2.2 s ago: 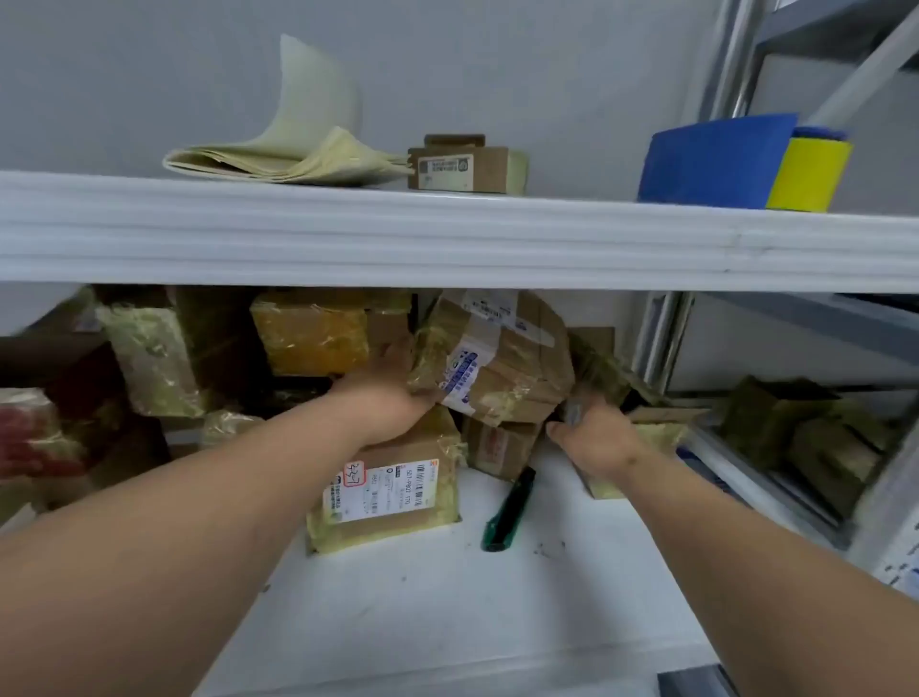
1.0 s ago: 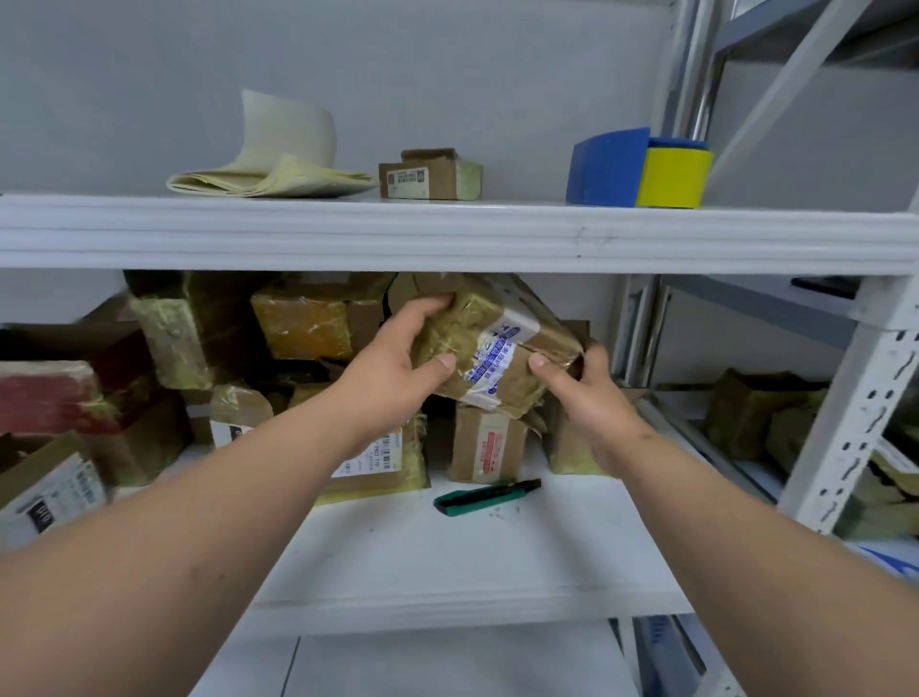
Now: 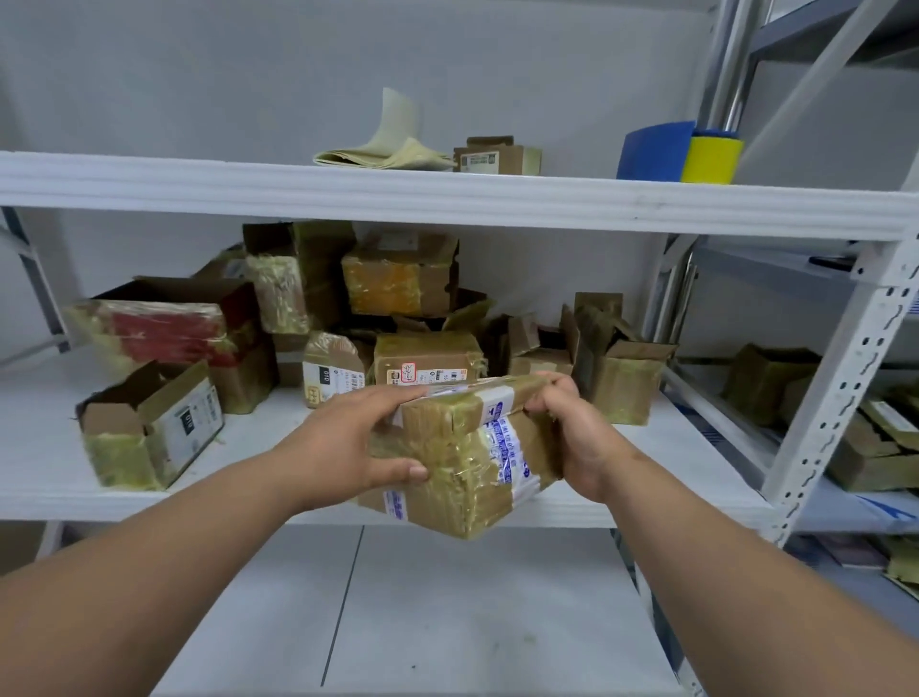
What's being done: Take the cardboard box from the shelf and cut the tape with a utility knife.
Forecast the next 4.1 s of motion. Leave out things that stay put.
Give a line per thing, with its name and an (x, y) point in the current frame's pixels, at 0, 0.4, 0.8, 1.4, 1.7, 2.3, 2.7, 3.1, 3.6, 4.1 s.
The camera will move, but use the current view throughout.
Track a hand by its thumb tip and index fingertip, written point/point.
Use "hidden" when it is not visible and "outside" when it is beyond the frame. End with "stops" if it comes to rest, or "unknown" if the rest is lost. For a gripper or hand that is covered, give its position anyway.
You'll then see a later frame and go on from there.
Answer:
taped cardboard box with white and blue label: (462, 453) (446, 452) (487, 442) (480, 436) (482, 426) (472, 435) stops
green and black utility knife: (540, 425) (540, 425) (540, 425) (535, 431) (540, 438) (577, 455) (585, 452) (577, 476) (570, 479) (562, 501)
left hand: (432, 476)/(436, 387) (455, 473)/(425, 405) (502, 466)/(493, 410) (488, 463)/(485, 414) (496, 439)/(476, 413) (476, 458)/(492, 420) (527, 464)/(497, 424) (527, 451)/(517, 418) stops
right hand: (529, 410)/(520, 385) (491, 401)/(506, 371) (556, 433)/(541, 425) (543, 450)/(534, 415) (555, 452)/(548, 432) (579, 461)/(580, 448) (608, 473)/(597, 450) (571, 479)/(566, 469) (563, 479)/(559, 472) (557, 505)/(551, 501)

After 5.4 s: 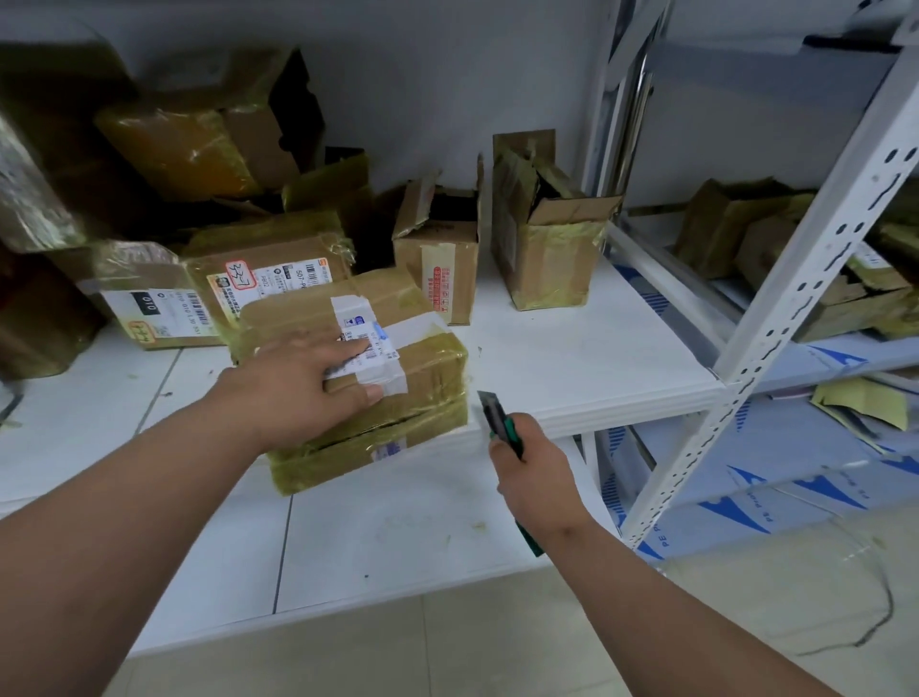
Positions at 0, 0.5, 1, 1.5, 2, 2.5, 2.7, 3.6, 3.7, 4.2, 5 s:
taped cardboard box with white and blue label: (356, 374) (381, 366) (377, 365) (376, 365) (376, 367) (373, 365) (374, 365) (430, 347) (433, 347) (440, 339) (442, 333)
green and black utility knife: (510, 453) (506, 455) (469, 439) (452, 453) (460, 467) (457, 451) (443, 469) (510, 479) (515, 480) (546, 464) (542, 412)
left hand: (388, 384)/(366, 332) (388, 382)/(355, 334) (383, 375)/(365, 331) (381, 376)/(364, 332) (363, 417)/(346, 343) (334, 430)/(363, 352) (338, 428)/(363, 352) (416, 376)/(436, 327) (424, 373)/(441, 325) (443, 366)/(450, 317) (471, 349)/(464, 312)
right hand: (499, 439)/(495, 443) (495, 408)/(500, 398) (470, 397)/(470, 404) (455, 410)/(450, 413) (451, 423)/(444, 420) (454, 419)/(450, 415) (441, 433)/(431, 434) (480, 429)/(471, 425) (484, 430)/(473, 422) (513, 420)/(502, 414) (541, 415)/(529, 363)

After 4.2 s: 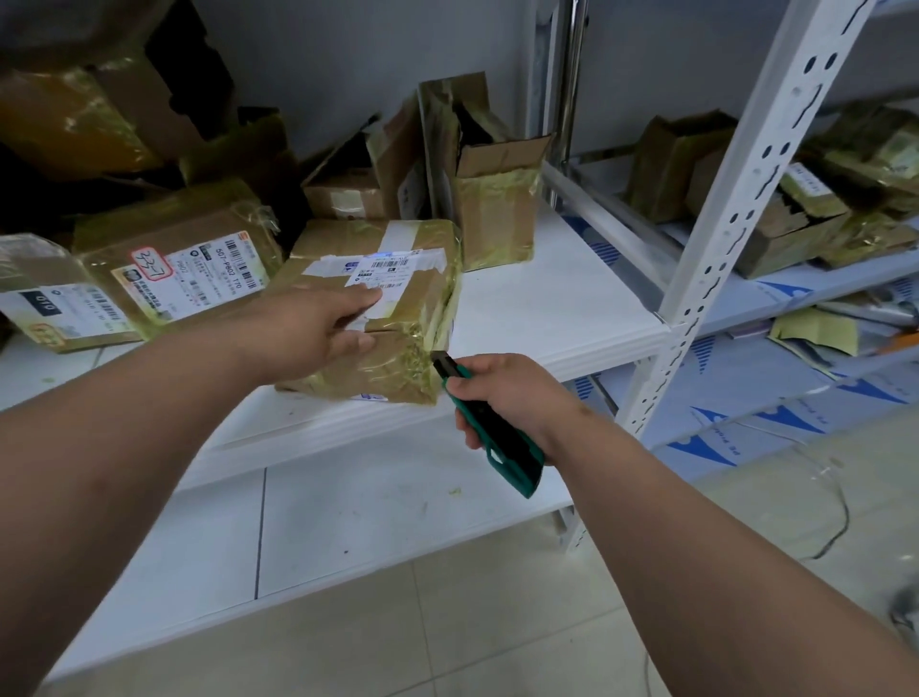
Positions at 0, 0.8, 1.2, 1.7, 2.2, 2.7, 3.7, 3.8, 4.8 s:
taped cardboard box with white and blue label: (369, 308) (370, 301) (368, 300) (369, 300) (366, 302) (366, 300) (371, 297) (370, 297) (334, 323)
green and black utility knife: (487, 425) (493, 369) (473, 366) (465, 380) (494, 468) (500, 396) (513, 394) (505, 402) (499, 346)
left hand: (373, 336)/(379, 283) (401, 315)/(394, 277) (398, 317)/(395, 278) (398, 316)/(396, 276) (400, 319)/(395, 278) (443, 316)/(390, 289) (417, 326)/(401, 280) (419, 328)/(401, 280) (326, 388)/(311, 313)
right hand: (449, 384)/(440, 379) (477, 376)/(462, 324) (465, 383)/(458, 325) (470, 400)/(460, 353) (501, 481)/(484, 448) (497, 376)/(472, 345) (460, 414)/(438, 421) (456, 425)/(434, 431) (483, 343)/(490, 317)

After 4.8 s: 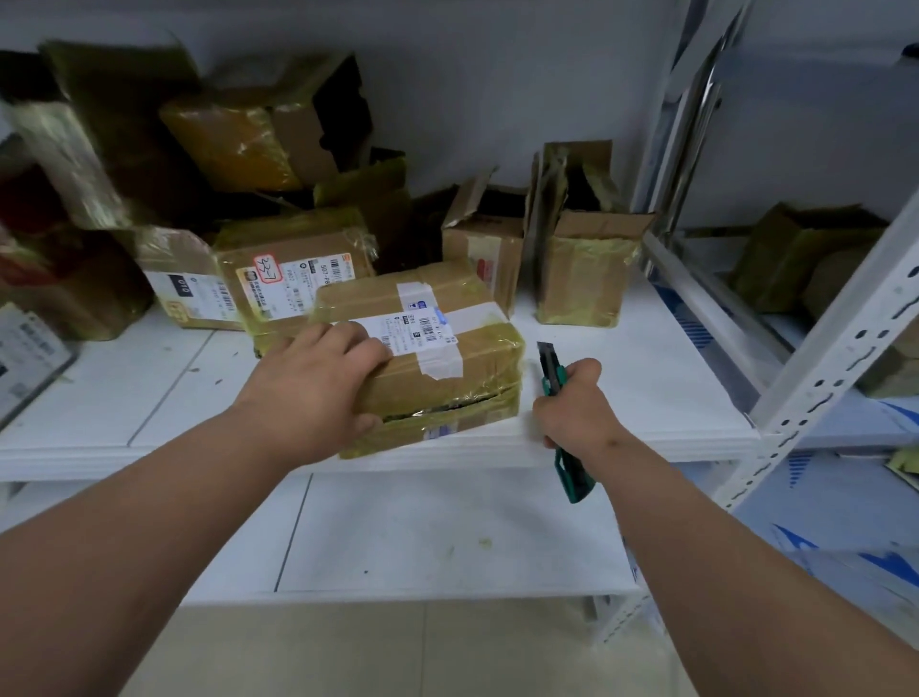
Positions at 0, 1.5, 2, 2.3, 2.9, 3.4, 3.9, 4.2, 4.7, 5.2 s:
taped cardboard box with white and blue label: (409, 356) (423, 356) (427, 360) (431, 357) (429, 363) (419, 376) (425, 380) (431, 380) (404, 403) (398, 412)
green and black utility knife: (564, 424) (603, 395) stops
left hand: (388, 416)/(391, 343) (376, 337)/(395, 313) (387, 401)/(398, 304) (411, 345)/(392, 319) (368, 300)/(339, 289) (391, 364)/(338, 330) (383, 406)/(361, 302) (363, 418)/(389, 332) (398, 425)/(396, 419) (387, 412)/(378, 391)
right hand: (548, 405)/(560, 380) (497, 397)/(522, 350) (487, 374)/(522, 300) (510, 345)/(541, 294) (451, 377)/(529, 308) (499, 354)/(504, 329) (521, 352)/(520, 333) (514, 380)/(511, 345) (515, 408)/(522, 406) (439, 414)/(467, 377)

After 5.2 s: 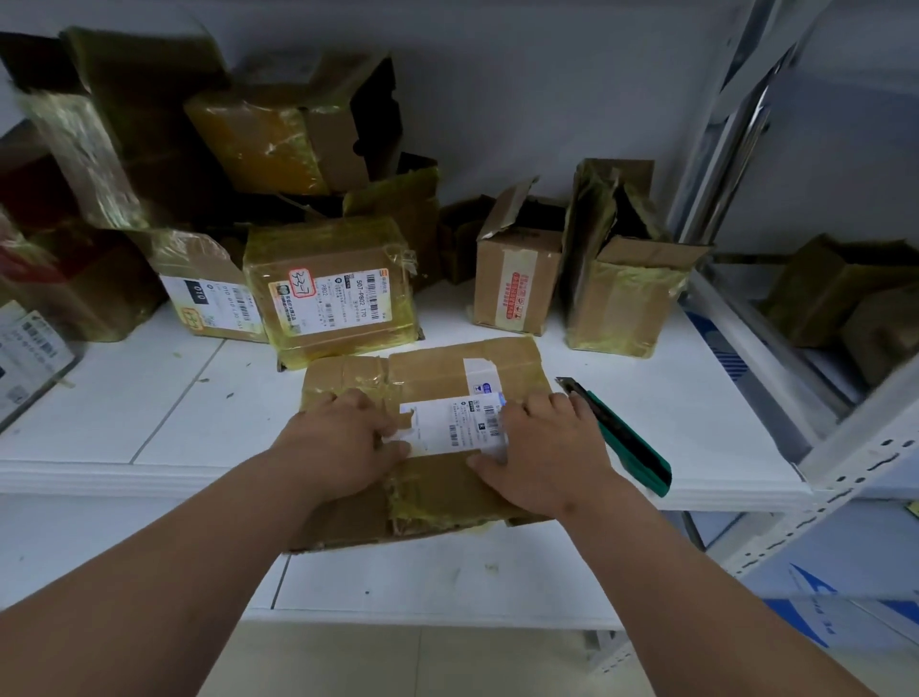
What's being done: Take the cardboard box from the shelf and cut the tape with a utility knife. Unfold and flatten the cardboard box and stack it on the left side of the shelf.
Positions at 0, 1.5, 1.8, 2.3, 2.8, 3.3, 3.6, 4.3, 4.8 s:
taped cardboard box with white and blue label: (424, 443) (427, 449) (432, 446) (423, 447) (413, 453) (245, 515) outside outside outside
left hand: (413, 443)/(401, 417) (413, 459)/(393, 394) (405, 456)/(406, 407) (372, 455)/(380, 401) (287, 449)/(276, 405) (9, 529)/(27, 462) outside outside outside
right hand: (469, 449)/(497, 407) (423, 472)/(450, 401) (441, 462)/(462, 403) (485, 444)/(483, 406) (476, 457)/(500, 412) (369, 465)/(404, 410) (92, 532)/(117, 496) outside outside

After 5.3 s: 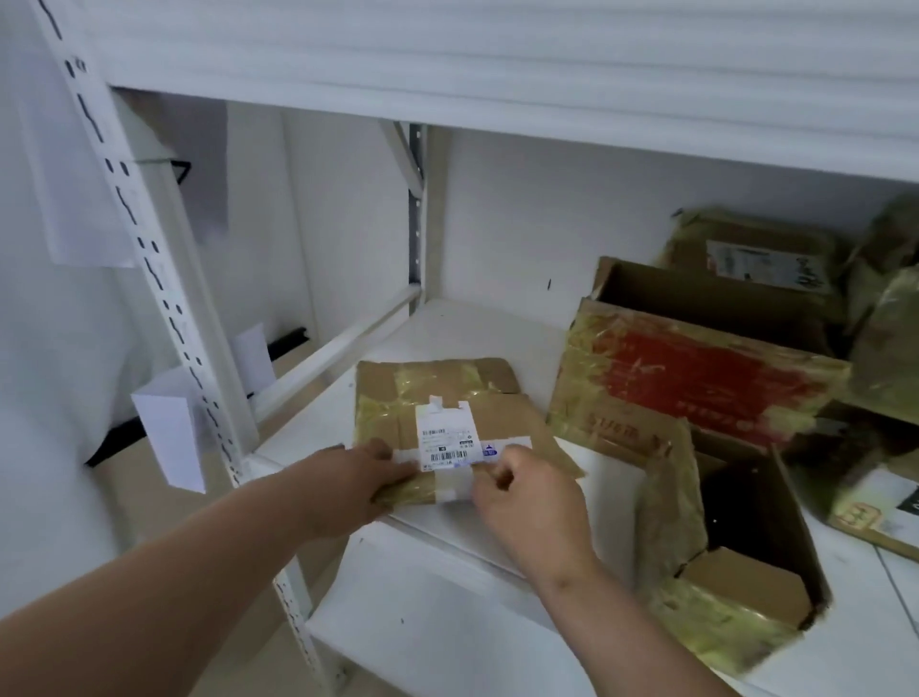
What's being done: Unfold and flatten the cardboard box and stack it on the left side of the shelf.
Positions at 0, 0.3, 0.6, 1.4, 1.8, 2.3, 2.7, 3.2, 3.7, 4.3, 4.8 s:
taped cardboard box with white and blue label: (452, 431) (453, 413) (440, 418) (463, 370) (456, 361) (435, 351) stops
small open taped box with black and white label: (725, 546) (725, 546) (725, 546) (725, 546) (725, 546) (725, 546) (712, 546) (752, 574) (826, 595) outside outside
left hand: (400, 496)/(425, 455) (392, 441)/(427, 419) (391, 491)/(406, 431) (410, 396)/(411, 362) (422, 379)/(418, 360) (529, 419)/(533, 384) (665, 555)/(671, 487) (787, 638)/(754, 478) (809, 663)/(898, 536) outside outside
right hand: (481, 471)/(492, 493) (483, 492)/(466, 468) (478, 486)/(456, 453) (475, 426)/(461, 396) (465, 432)/(464, 381) (545, 419)/(537, 394) (806, 574)/(834, 515) outside/(915, 570) outside outside outside

